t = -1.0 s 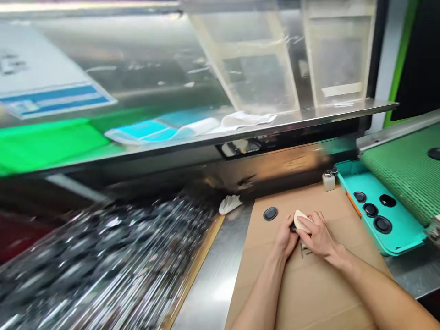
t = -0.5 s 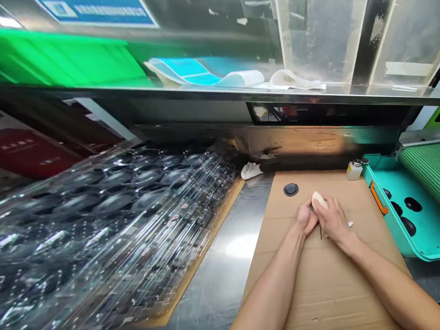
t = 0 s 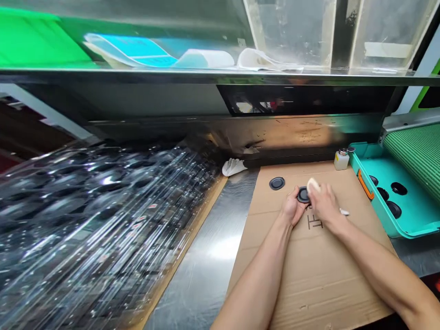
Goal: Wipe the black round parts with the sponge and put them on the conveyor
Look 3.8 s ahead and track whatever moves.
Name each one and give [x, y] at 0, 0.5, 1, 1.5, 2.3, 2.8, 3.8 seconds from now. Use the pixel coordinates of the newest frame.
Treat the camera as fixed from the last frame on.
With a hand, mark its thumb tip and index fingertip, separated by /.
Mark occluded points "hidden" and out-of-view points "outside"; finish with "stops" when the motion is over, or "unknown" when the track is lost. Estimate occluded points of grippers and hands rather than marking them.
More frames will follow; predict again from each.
cream half-round sponge: [313, 186] [314, 190] [308, 206] [304, 196] [313, 188] [348, 187] [348, 187]
small white cloth: [344, 212] [344, 212] [344, 212] [344, 212] [335, 207] [329, 205] [316, 191]
right hand: [310, 197]/[308, 188] [316, 191]/[311, 185] [308, 198]/[309, 198] [310, 191]/[313, 190] [315, 191]/[318, 189] [327, 202]/[330, 203] [317, 189]/[315, 192]

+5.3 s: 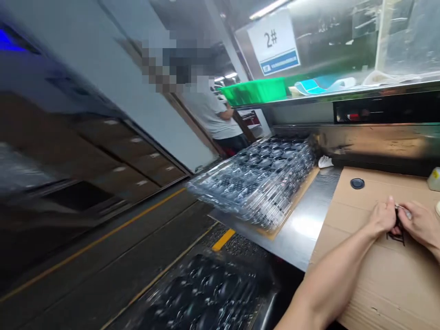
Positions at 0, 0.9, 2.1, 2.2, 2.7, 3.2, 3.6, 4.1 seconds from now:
black round part: [398, 218] [380, 204] [379, 205] [378, 203] [378, 202] [383, 207] [381, 207] [371, 199]
small white cloth: [400, 209] [379, 206] [385, 208] [381, 209] [385, 205] [389, 200] [384, 201] [401, 205]
left hand: [391, 196]/[401, 225] [377, 193]/[393, 200] [373, 193]/[386, 196] [372, 192]/[385, 195] [373, 191]/[386, 195] [376, 194]/[388, 196] [378, 194]/[390, 196] [362, 189]/[373, 188]
right hand: [397, 209]/[396, 210] [380, 212]/[371, 210] [388, 211]/[383, 210] [383, 214]/[379, 213] [378, 213]/[373, 211] [388, 206]/[383, 205] [384, 207]/[379, 207] [402, 207]/[397, 206]

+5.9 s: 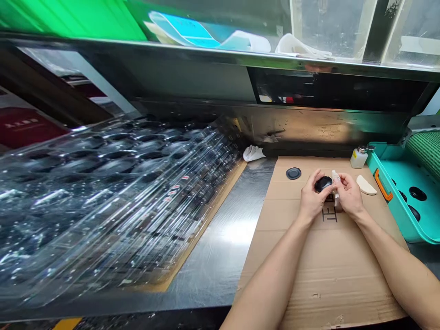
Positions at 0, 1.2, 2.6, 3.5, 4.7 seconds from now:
black round part: [323, 184] [315, 188] [317, 181] [298, 196] [294, 175]
small white cloth: [335, 181] [334, 187] [337, 190] [334, 191] hidden
left hand: [335, 186]/[323, 170] [308, 182]/[320, 181] [327, 186]/[307, 167] [303, 203]/[295, 189] outside/[439, 151]
right hand: [335, 178]/[335, 178] [332, 182]/[332, 183] [336, 190]/[334, 191] [334, 192]/[331, 193] unknown

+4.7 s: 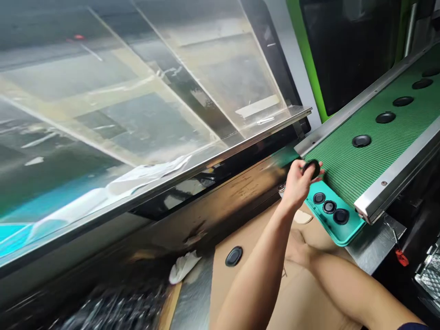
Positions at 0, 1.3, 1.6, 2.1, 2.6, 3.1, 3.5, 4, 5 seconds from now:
black round part: [311, 169] [269, 245] [267, 246] [261, 248] [251, 252] [267, 253] [271, 256] [271, 256] [261, 254]
small white cloth: hidden [265, 242] [269, 243] [268, 256] [276, 255] [261, 249] [272, 247] [269, 250] [263, 244]
left hand: [314, 167]/[307, 170] [255, 249]/[261, 244] [252, 251]/[258, 241] [246, 251]/[254, 242] [232, 256]/[246, 247] [242, 251]/[268, 249] [249, 249]/[273, 256] [252, 247]/[271, 256] [238, 252]/[259, 249]

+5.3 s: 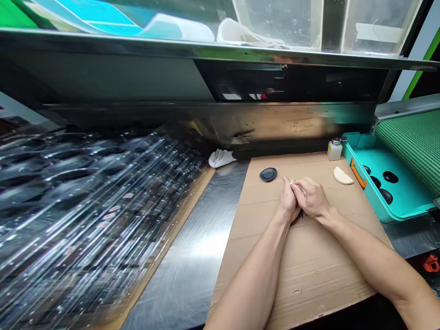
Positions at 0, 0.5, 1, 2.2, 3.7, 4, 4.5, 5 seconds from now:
black round part: [297, 195] [295, 186] [297, 191] [303, 189] [292, 181] [293, 181] stops
cream half-round sponge: [342, 176] [342, 176] [342, 176] [342, 176] [342, 176] [314, 170] [299, 174] [311, 174]
small white cloth: [300, 189] [292, 190] [296, 182] [309, 180] [322, 205] stops
left hand: [283, 174]/[299, 184] [294, 177]/[301, 183] [290, 174]/[300, 183] [298, 178]/[306, 188] [284, 175]/[293, 171] [286, 177]/[293, 171] [289, 176]/[300, 170] [290, 176]/[299, 171]
right hand: [296, 185]/[294, 189] [295, 188]/[293, 192] [297, 185]/[295, 190] [307, 179]/[306, 184] [318, 177]/[321, 183] [313, 179]/[312, 175] [293, 188]/[288, 184] [306, 183]/[307, 170]

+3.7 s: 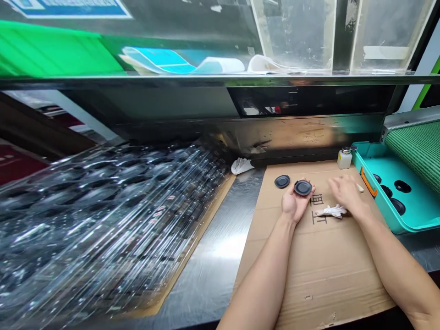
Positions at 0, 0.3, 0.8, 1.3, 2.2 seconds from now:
cream half-round sponge: [359, 187] [323, 178] [310, 182] [322, 182] [319, 181]
left hand: [295, 183]/[304, 179] [298, 184]/[304, 179] [300, 184]/[310, 178] [301, 183]/[309, 179] [305, 185]/[313, 179]
right hand: [328, 185]/[330, 191] [322, 187]/[321, 182] [304, 195]/[299, 191] [316, 191]/[317, 178] [315, 186]/[318, 184]

